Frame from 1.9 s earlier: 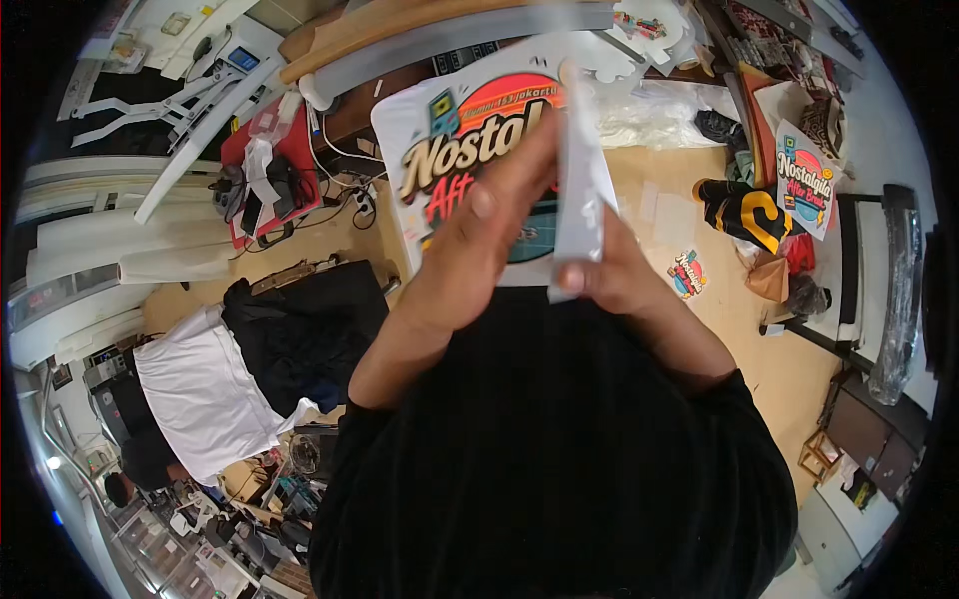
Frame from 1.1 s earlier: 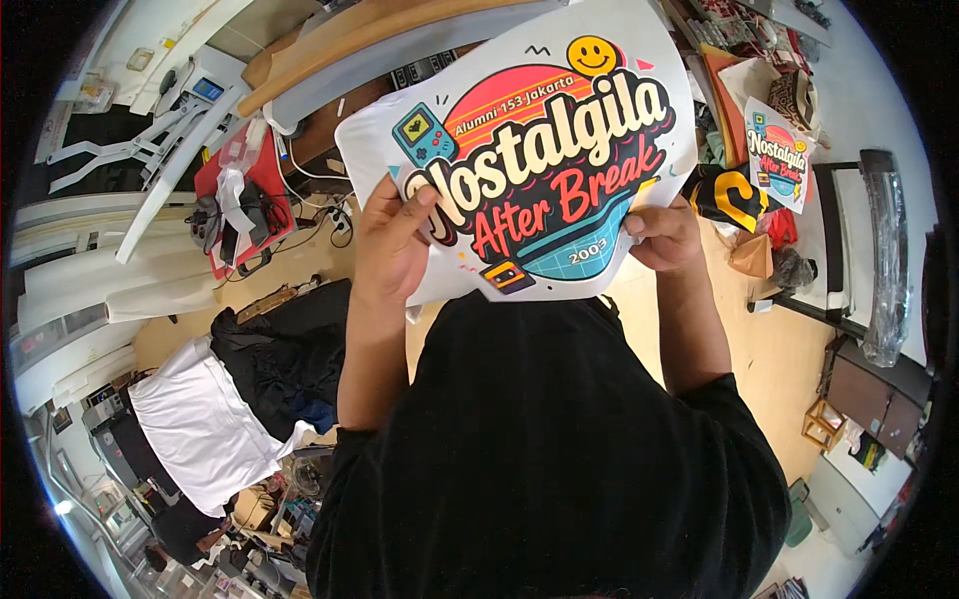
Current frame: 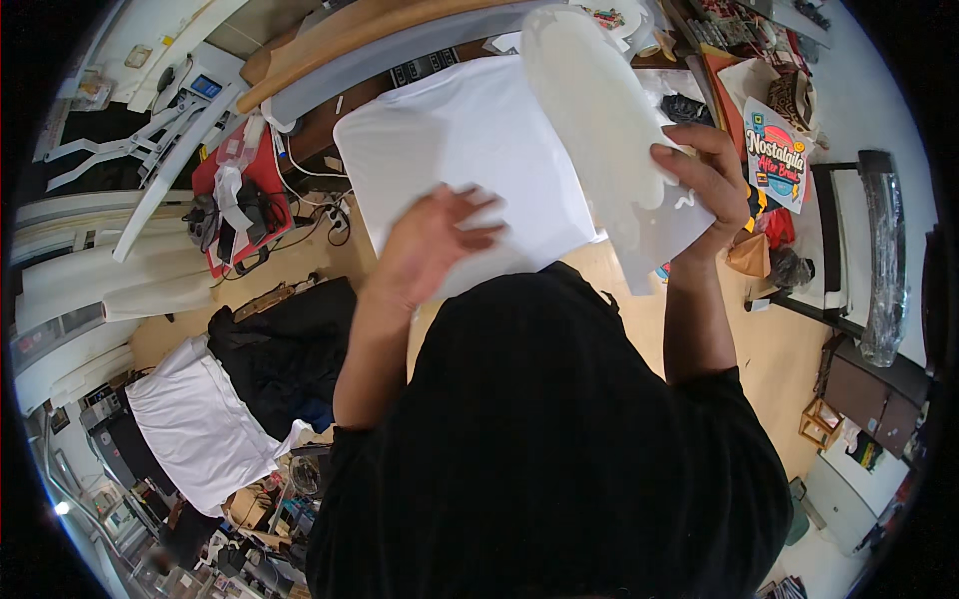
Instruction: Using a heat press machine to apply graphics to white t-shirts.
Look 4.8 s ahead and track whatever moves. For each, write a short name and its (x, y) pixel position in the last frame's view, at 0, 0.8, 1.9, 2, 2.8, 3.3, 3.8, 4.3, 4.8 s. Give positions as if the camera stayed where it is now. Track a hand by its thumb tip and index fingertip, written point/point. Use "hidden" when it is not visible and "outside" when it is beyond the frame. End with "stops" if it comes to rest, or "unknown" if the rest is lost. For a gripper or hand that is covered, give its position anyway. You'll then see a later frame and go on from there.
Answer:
Nostalgila graphic transfer sheet: (614, 142) (505, 144) (427, 121) (426, 121) (432, 122) (482, 213) (615, 258) stops
left hand: (432, 188)/(481, 186) (524, 182)/(542, 152) (532, 217)/(523, 171) (535, 219)/(525, 172) (535, 218)/(522, 168) (506, 240)/(507, 190) (438, 202)/(437, 189) (405, 253)/(406, 248) (406, 271)/(405, 263)
right hand: (639, 176)/(643, 150) (673, 200)/(659, 131) (575, 218)/(572, 198) (574, 218)/(572, 199) (568, 208)/(571, 201) (559, 201)/(535, 187) (633, 294)/(630, 306) (630, 123)/(626, 126) (626, 44)/(630, 52)

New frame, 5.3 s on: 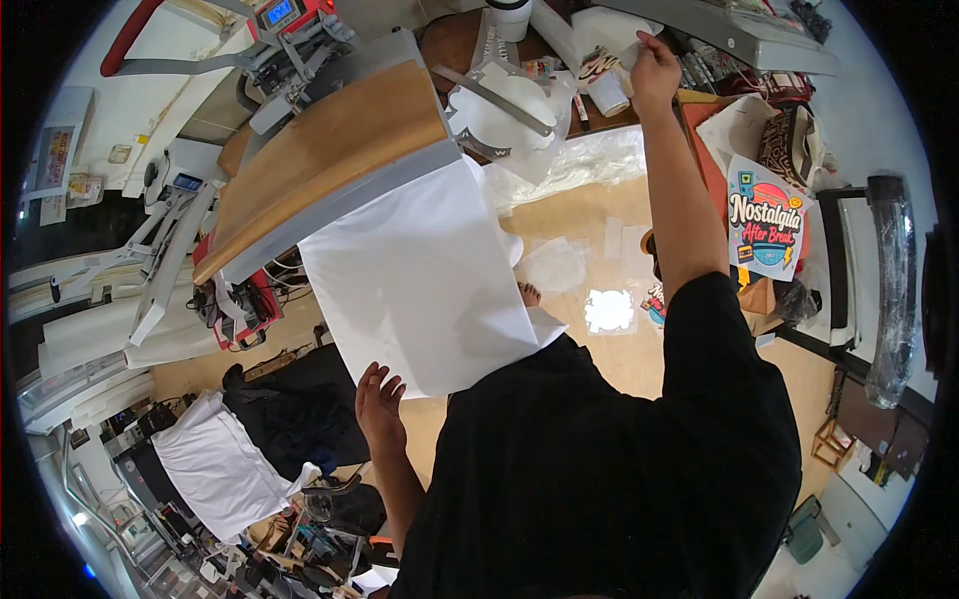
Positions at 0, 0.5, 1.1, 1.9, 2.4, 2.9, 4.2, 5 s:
Nostalgila graphic transfer sheet: (608, 45) (481, 263) (394, 389) (347, 456) (368, 420) (330, 402) (334, 419) (311, 404)
left hand: (373, 377)/(375, 364) (473, 333)/(437, 288) (349, 356)/(357, 335) (317, 431)/(317, 430) (316, 399)/(329, 354) (279, 397)/(301, 336) (368, 417)/(353, 375) (280, 404)/(292, 374)
right hand: (640, 49)/(639, 37) (527, 307)/(515, 303) (486, 355)/(471, 322) (479, 425)/(479, 426) (454, 419)/(452, 427) (433, 442)/(442, 445) (431, 409)/(391, 412) (401, 321)/(358, 324)

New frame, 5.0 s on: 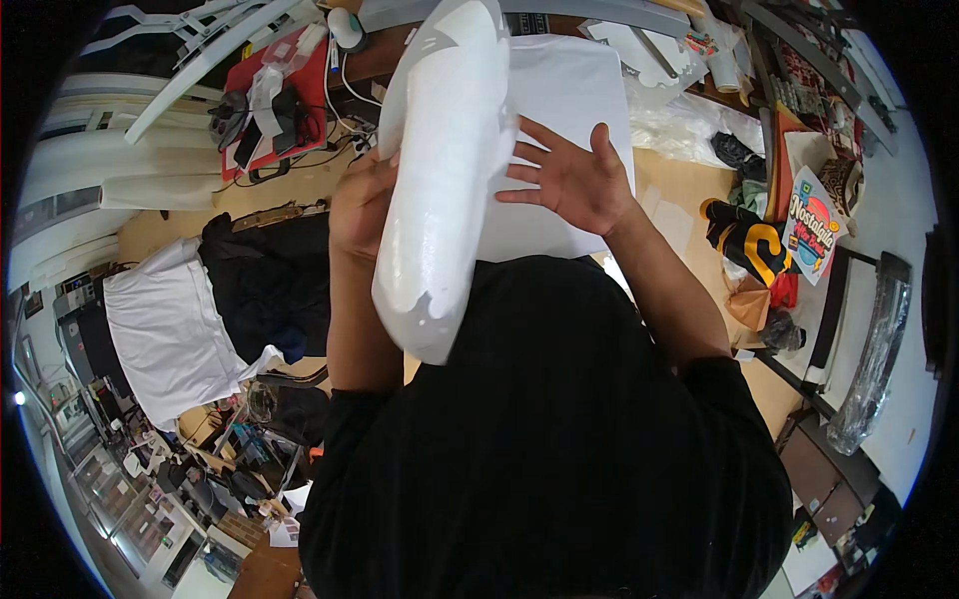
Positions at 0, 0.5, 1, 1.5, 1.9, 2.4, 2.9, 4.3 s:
Nostalgila graphic transfer sheet: (445, 172) (505, 155) (547, 160) (545, 162) (543, 163) (539, 168) (544, 169) (516, 142)
left hand: (384, 165)/(426, 130) (418, 161)/(423, 146) (552, 216)/(554, 191) (556, 222)/(562, 197) (555, 221)/(559, 194) (510, 225)/(510, 201) (503, 218)/(504, 195) (517, 201)/(510, 169)
right hand: (605, 121)/(516, 121) (582, 138)/(582, 124) (603, 173)/(600, 171) (604, 177)/(600, 174) (604, 176)/(601, 174) (602, 177)/(602, 176) (603, 178)/(602, 175) (567, 225)/(545, 191)

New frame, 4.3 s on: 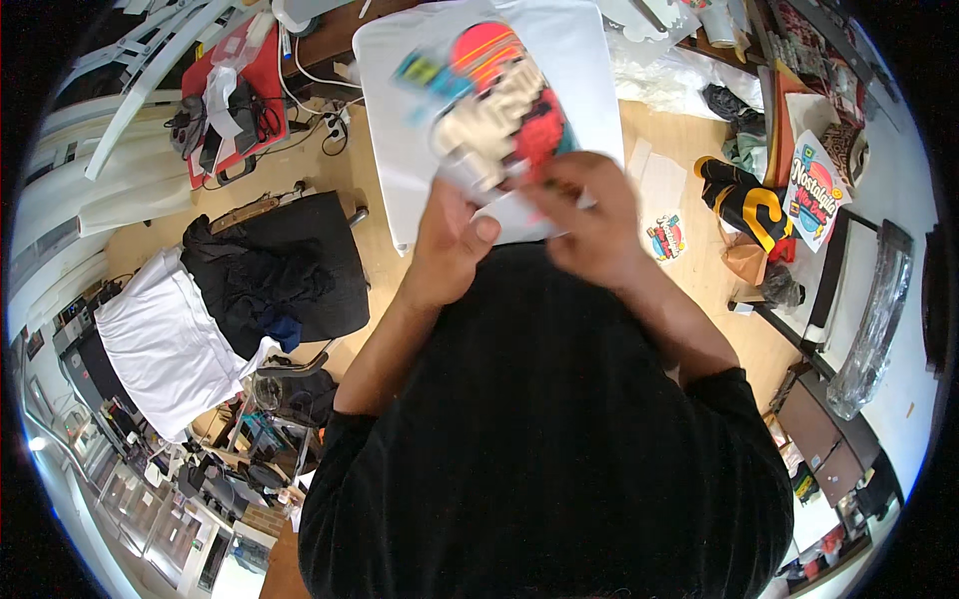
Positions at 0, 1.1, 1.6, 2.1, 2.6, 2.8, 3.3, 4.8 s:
steel ruler: (647, 12) (647, 12) (647, 12) (647, 12) hidden hidden hidden (490, 99)
left hand: (491, 194)/(481, 155) (423, 142)/(408, 149) (420, 144)/(412, 153) (420, 145)/(410, 156) (420, 147)/(411, 158) (411, 156)/(397, 160) (450, 320)/(460, 336) (476, 43)/(474, 27)
right hand: (551, 213)/(522, 181) (574, 117)/(583, 119) (582, 111)/(593, 113) (580, 110)/(590, 112) (579, 110)/(589, 110) (586, 102)/(599, 107) (640, 19)/(651, 15) (501, 180)/(501, 168)

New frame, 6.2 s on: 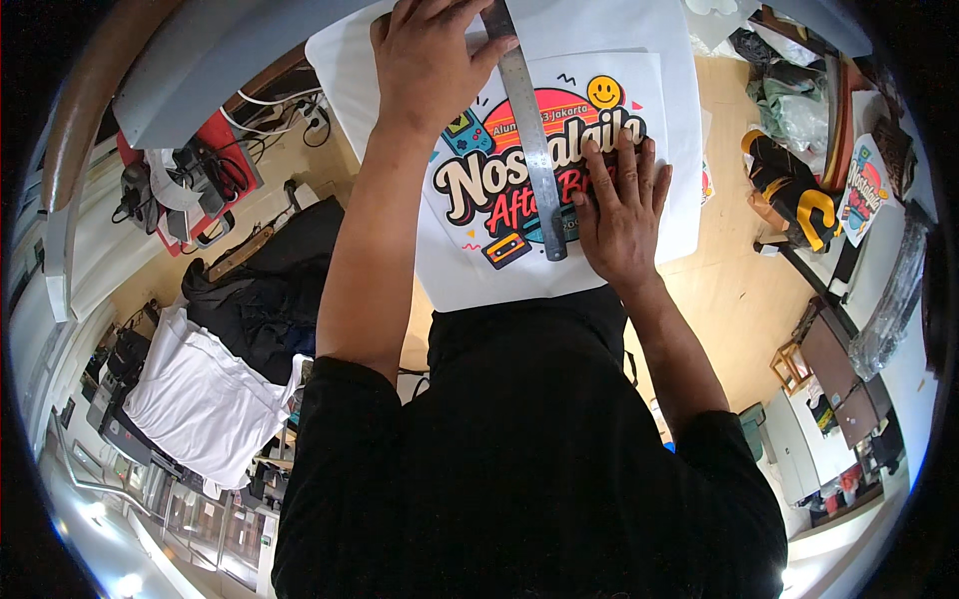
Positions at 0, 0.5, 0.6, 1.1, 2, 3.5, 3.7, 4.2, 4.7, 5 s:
steel ruler: (529, 127) (530, 127) (531, 127) (530, 127) (533, 128) hidden (533, 131) (522, 89) (560, 90) (605, 101)

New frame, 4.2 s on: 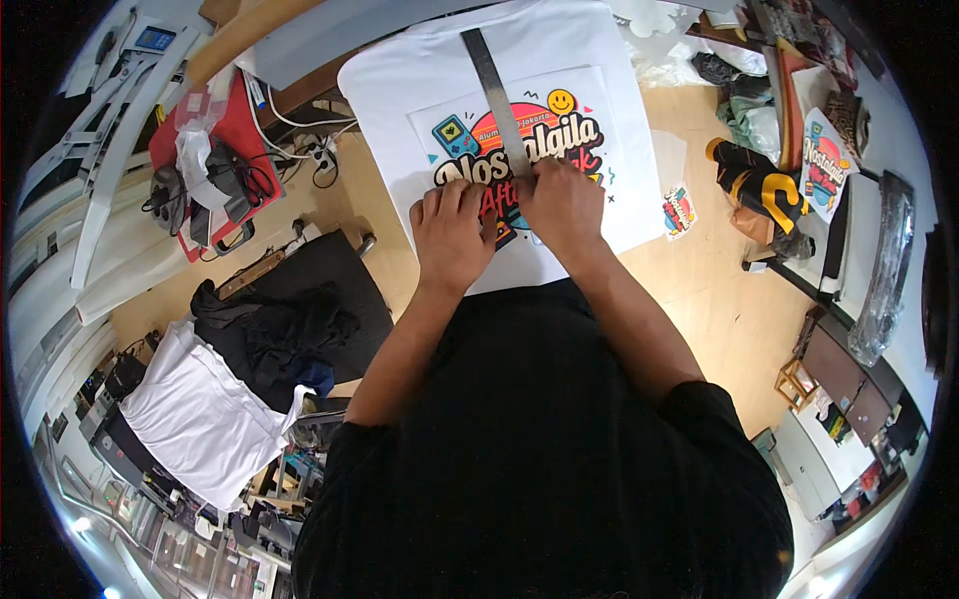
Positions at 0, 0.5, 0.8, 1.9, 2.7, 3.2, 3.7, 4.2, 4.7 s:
steel ruler: (501, 108) (531, 108) (568, 116) hidden hidden hidden hidden hidden hidden
left hand: (490, 211)/(481, 191) (482, 214)/(474, 186) (478, 210)/(467, 184) (481, 225)/(446, 191) (363, 203)/(385, 192) (409, 188)/(421, 187) (428, 201)/(442, 199) (360, 233)/(362, 229) (480, 232)/(466, 211)
right hand: (522, 179)/(541, 181) (586, 162)/(610, 151) (634, 167)/(648, 159) (597, 169)/(608, 140) (646, 121)/(627, 123) (626, 127)/(627, 115) (613, 131)/(610, 123) (672, 135)/(675, 118) (607, 173)/(609, 147)

